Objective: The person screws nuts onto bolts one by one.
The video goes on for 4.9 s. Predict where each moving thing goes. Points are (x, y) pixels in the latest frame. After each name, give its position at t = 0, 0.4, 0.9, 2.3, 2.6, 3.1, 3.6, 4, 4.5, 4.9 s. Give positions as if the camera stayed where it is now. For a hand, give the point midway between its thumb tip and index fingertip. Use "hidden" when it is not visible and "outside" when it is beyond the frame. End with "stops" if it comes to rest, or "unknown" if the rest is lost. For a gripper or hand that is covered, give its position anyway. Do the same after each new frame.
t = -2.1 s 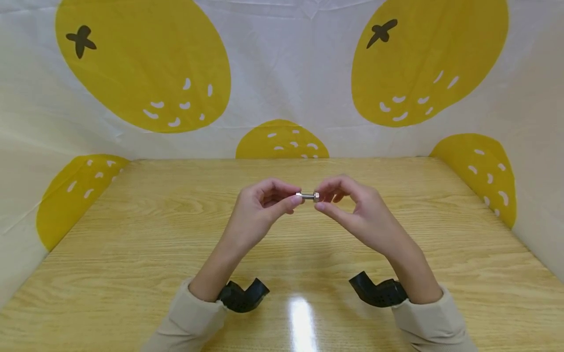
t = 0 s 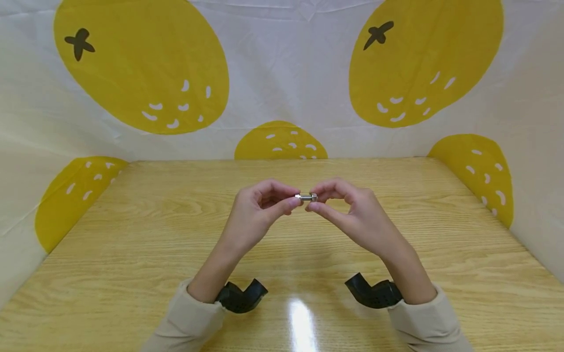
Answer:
silver hex bolt: (306, 198) (306, 199) (306, 198) (306, 199) (310, 202) (307, 200) (308, 209) (311, 206) (312, 212) (312, 214)
silver hex nut: (314, 198) (314, 200) (313, 198) (312, 199) (316, 202) (314, 200) (312, 209) (316, 206) (316, 212) (317, 214)
left hand: (298, 200) (299, 201) (298, 200) (298, 201) (302, 203) (300, 203) (299, 210) (302, 208) (305, 215) (305, 216)
right hand: (311, 205) (311, 206) (312, 203) (312, 202) (315, 200) (309, 208) (311, 213) (312, 217) (315, 224) (314, 217)

